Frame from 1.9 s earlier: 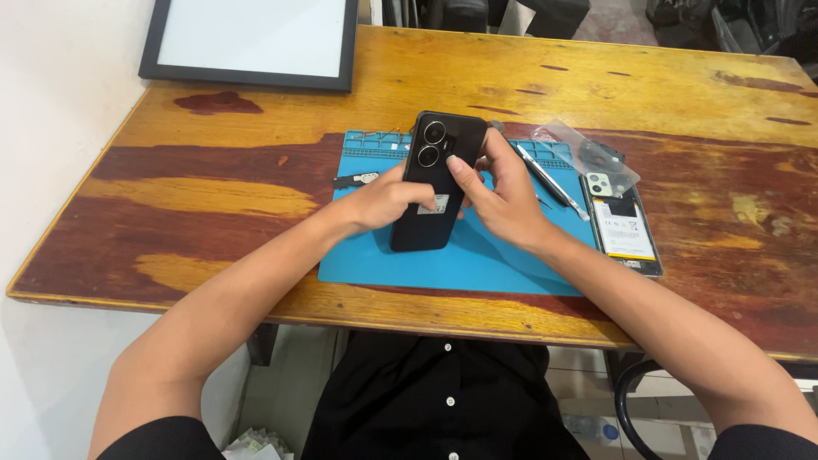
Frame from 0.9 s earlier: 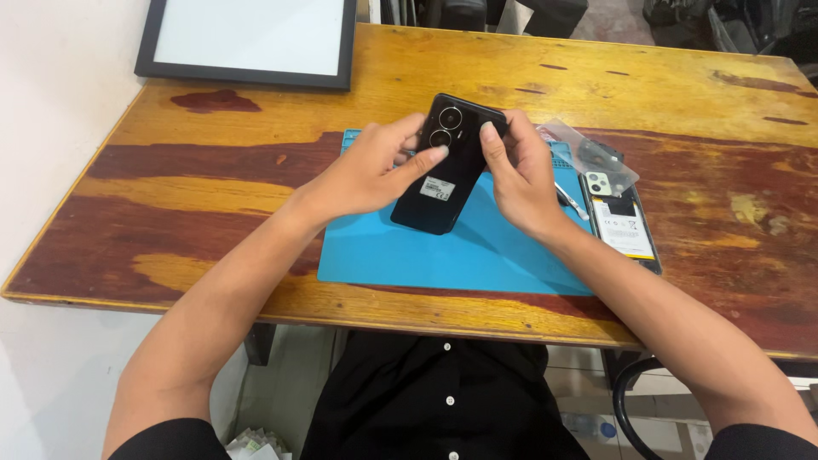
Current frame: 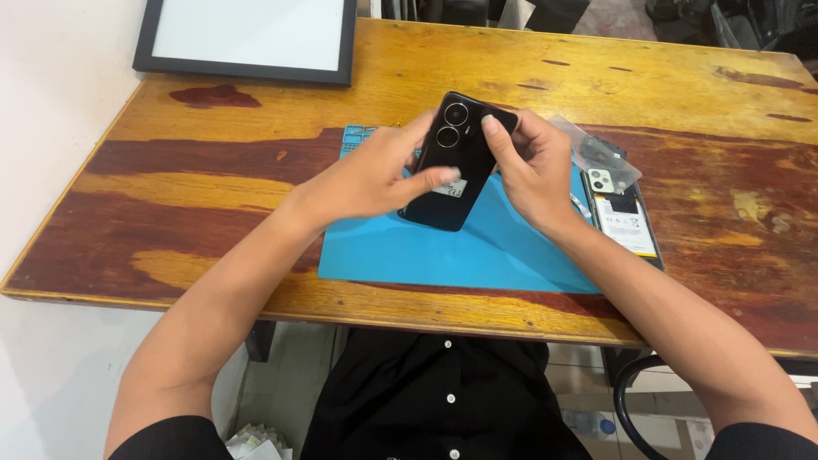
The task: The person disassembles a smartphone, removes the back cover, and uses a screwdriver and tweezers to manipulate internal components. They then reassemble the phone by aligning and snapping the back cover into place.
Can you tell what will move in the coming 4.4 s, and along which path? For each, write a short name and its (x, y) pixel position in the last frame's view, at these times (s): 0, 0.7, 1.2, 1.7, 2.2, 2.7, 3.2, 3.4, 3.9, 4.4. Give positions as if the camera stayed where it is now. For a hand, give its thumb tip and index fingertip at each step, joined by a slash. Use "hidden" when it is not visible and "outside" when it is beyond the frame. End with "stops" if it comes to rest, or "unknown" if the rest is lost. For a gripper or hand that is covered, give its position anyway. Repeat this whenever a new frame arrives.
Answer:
black smartphone body: (456, 162) (456, 161) (459, 164) (458, 164) (456, 163) (456, 165) (459, 166) (458, 165) (459, 165) (467, 175)
black phone back cover: (458, 162) (460, 166) (462, 166) (458, 165) (456, 165) (456, 166) (459, 169) (458, 167) (459, 166) (467, 176)
left hand: (455, 171)/(458, 107) (459, 170)/(455, 100) (462, 178)/(455, 91) (454, 166)/(456, 88) (451, 159)/(456, 84) (453, 168)/(452, 100) (454, 173)/(459, 103) (453, 166)/(451, 100) (459, 163)/(457, 90) (464, 175)/(468, 104)
right hand: (489, 123)/(484, 137) (481, 130)/(510, 108) (486, 126)/(520, 115) (485, 126)/(517, 111) (480, 128)/(499, 109) (479, 128)/(496, 112) (479, 131)/(497, 117) (480, 130)/(496, 115) (488, 123)/(494, 108) (490, 125)/(503, 101)

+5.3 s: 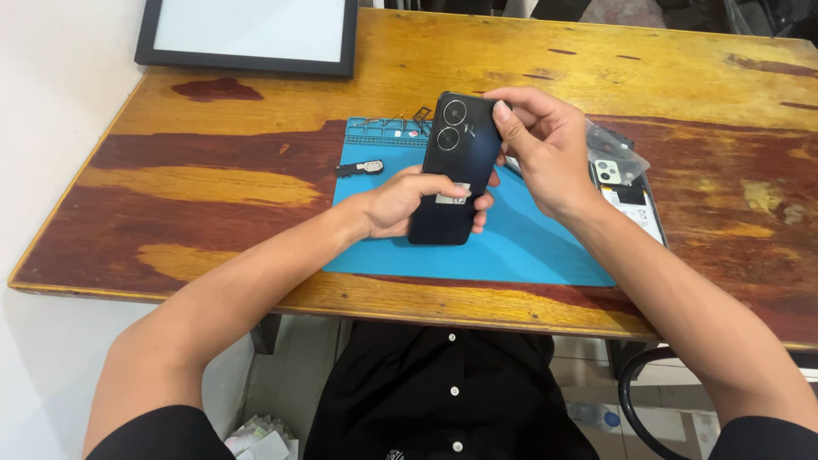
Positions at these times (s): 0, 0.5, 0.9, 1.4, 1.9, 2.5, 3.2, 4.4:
black smartphone body: (456, 169) (415, 132) (398, 115) (430, 106) (429, 156) (449, 205) (451, 208) (453, 211)
black phone back cover: (456, 169) (418, 132) (402, 114) (430, 104) (429, 155) (449, 203) (451, 205) (453, 208)
left hand: (463, 193)/(495, 183) (424, 171)/(447, 125) (422, 143)/(424, 109) (388, 92)/(405, 74) (388, 185)/(404, 113) (407, 242)/(411, 176) (414, 240)/(421, 177) (410, 239)/(442, 181)
right hand: (497, 112)/(483, 102) (428, 220)/(429, 150) (429, 190)/(422, 159) (488, 143)/(478, 117) (501, 190)/(475, 173) (512, 248)/(478, 228) (504, 253)/(475, 230) (492, 247)/(465, 208)

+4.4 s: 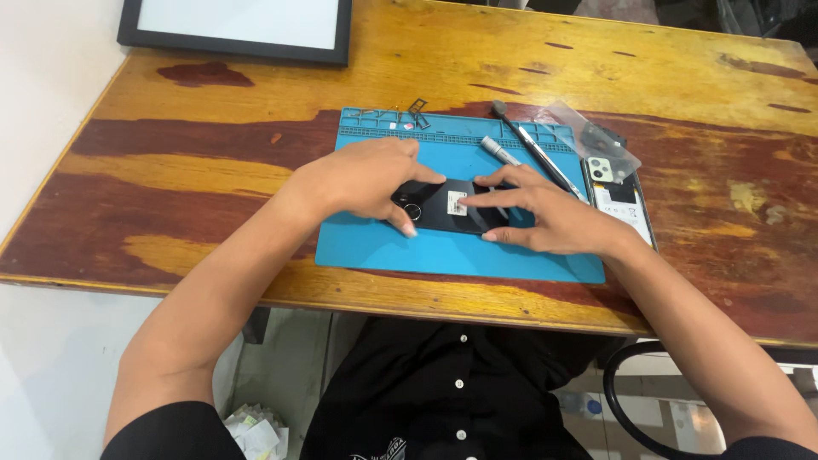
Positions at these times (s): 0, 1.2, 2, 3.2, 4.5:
small black brush: (514, 126) (514, 126) (514, 119) (495, 176) (528, 219)
left hand: (406, 235)/(439, 176) (432, 235)/(444, 176) (429, 234)/(442, 176) (413, 270)/(437, 180) (401, 233)/(418, 169)
right hand: (488, 244)/(461, 204) (503, 173)/(512, 139) (538, 137)/(548, 127) (524, 183)/(519, 187) (560, 211)/(550, 210)

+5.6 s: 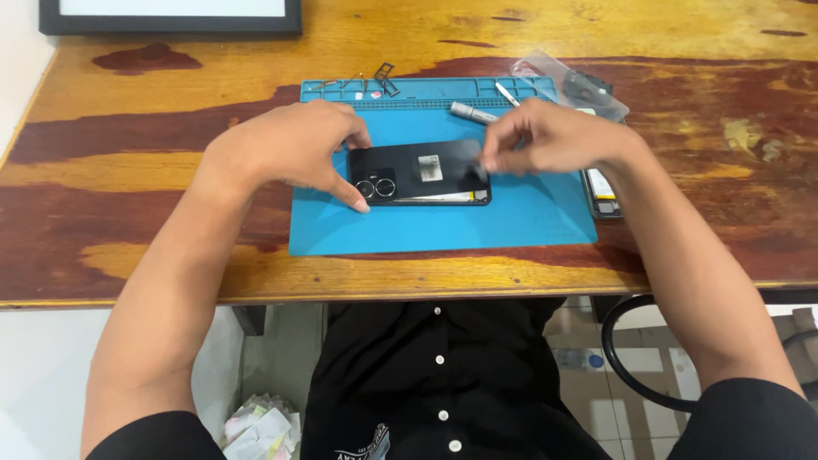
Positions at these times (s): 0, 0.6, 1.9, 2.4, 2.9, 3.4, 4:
black phone back cover: (417, 171) (407, 174) (405, 182) (405, 183) (412, 178) (372, 128) (271, 85)
small black brush: (489, 161) (446, 169) (393, 165) (440, 173) (417, 190) (500, 71) (479, 92)
left hand: (357, 213)/(356, 148) (357, 211)/(360, 146) (351, 212)/(357, 146) (355, 212)/(358, 147) (352, 213)/(357, 147) (312, 162)/(310, 92) (234, 123)/(213, 77)
right hand: (491, 175)/(485, 177) (478, 170)/(471, 170) (411, 169)/(405, 163) (464, 176)/(461, 171) (448, 191)/(449, 188) (520, 92)/(523, 76) (491, 117)/(509, 98)

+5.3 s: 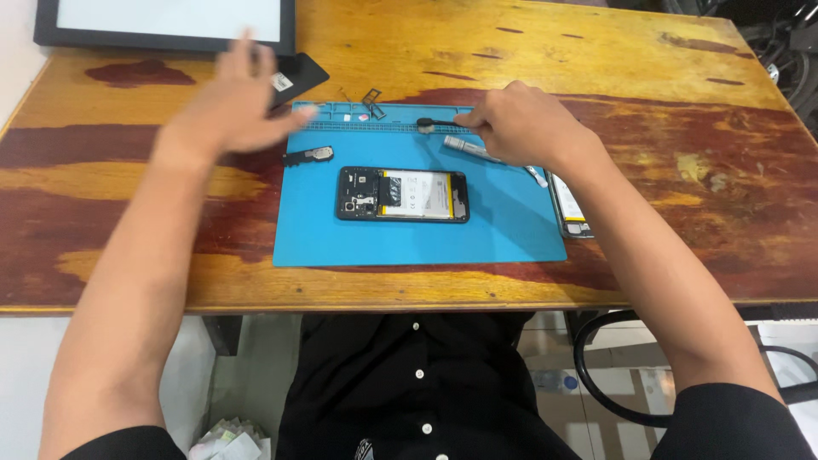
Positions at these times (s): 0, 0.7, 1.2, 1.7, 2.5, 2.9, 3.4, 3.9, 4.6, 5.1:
small black brush: (452, 124) (446, 122) (437, 120) (381, 120) (453, 119) (450, 109) (433, 123) (434, 119) (408, 120) (340, 119)
left hand: (306, 117)/(258, 49) (351, 155)/(327, 90) (350, 155)/(328, 91) (352, 155)/(328, 89) (330, 177)/(263, 98) (313, 189)/(251, 106) (306, 202)/(290, 115) (313, 193)/(259, 159) (318, 189)/(263, 152) (317, 186)/(267, 145)
right hand: (489, 128)/(458, 121) (477, 127)/(457, 120) (464, 123)/(446, 115) (416, 121)/(391, 111) (479, 121)/(473, 110) (475, 115)/(471, 104) (456, 123)/(450, 111) (463, 122)/(456, 110) (429, 124)/(422, 112) (363, 122)/(350, 112)

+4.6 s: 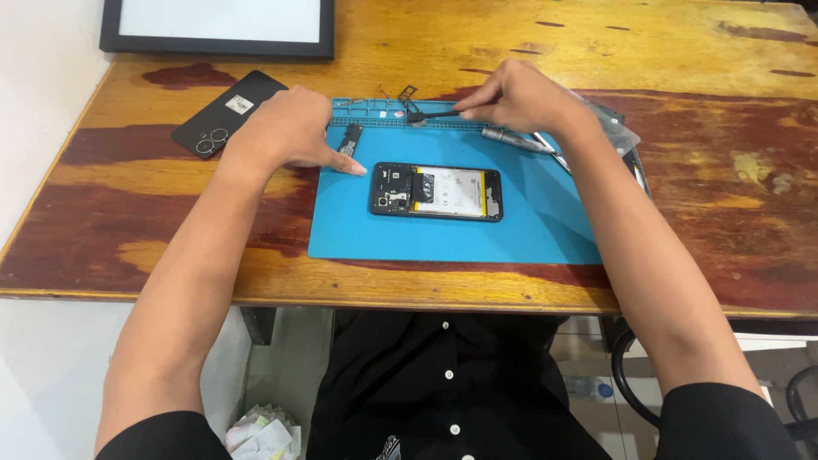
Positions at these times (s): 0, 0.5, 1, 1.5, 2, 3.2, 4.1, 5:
small black brush: (445, 114) (378, 113) (418, 84) (425, 108) (411, 107) (432, 114) (480, 78) (478, 80)
small black and silver phone component: (350, 141) (350, 141) (350, 141) (351, 141) (365, 159) (371, 152) stops
left hand: (355, 183)/(303, 146) (354, 180)/(307, 139) (361, 168)/(342, 126) (351, 170)/(336, 141) (352, 180)/(324, 132) (353, 187)/(332, 106) (407, 119)/(400, 82) (425, 80)/(424, 82)
right hand: (466, 117)/(459, 105) (400, 116)/(388, 106) (440, 83)/(460, 81) (446, 109)/(466, 110) (428, 104)/(442, 91) (469, 117)/(466, 108) (516, 83)/(518, 74) (513, 84)/(514, 84)

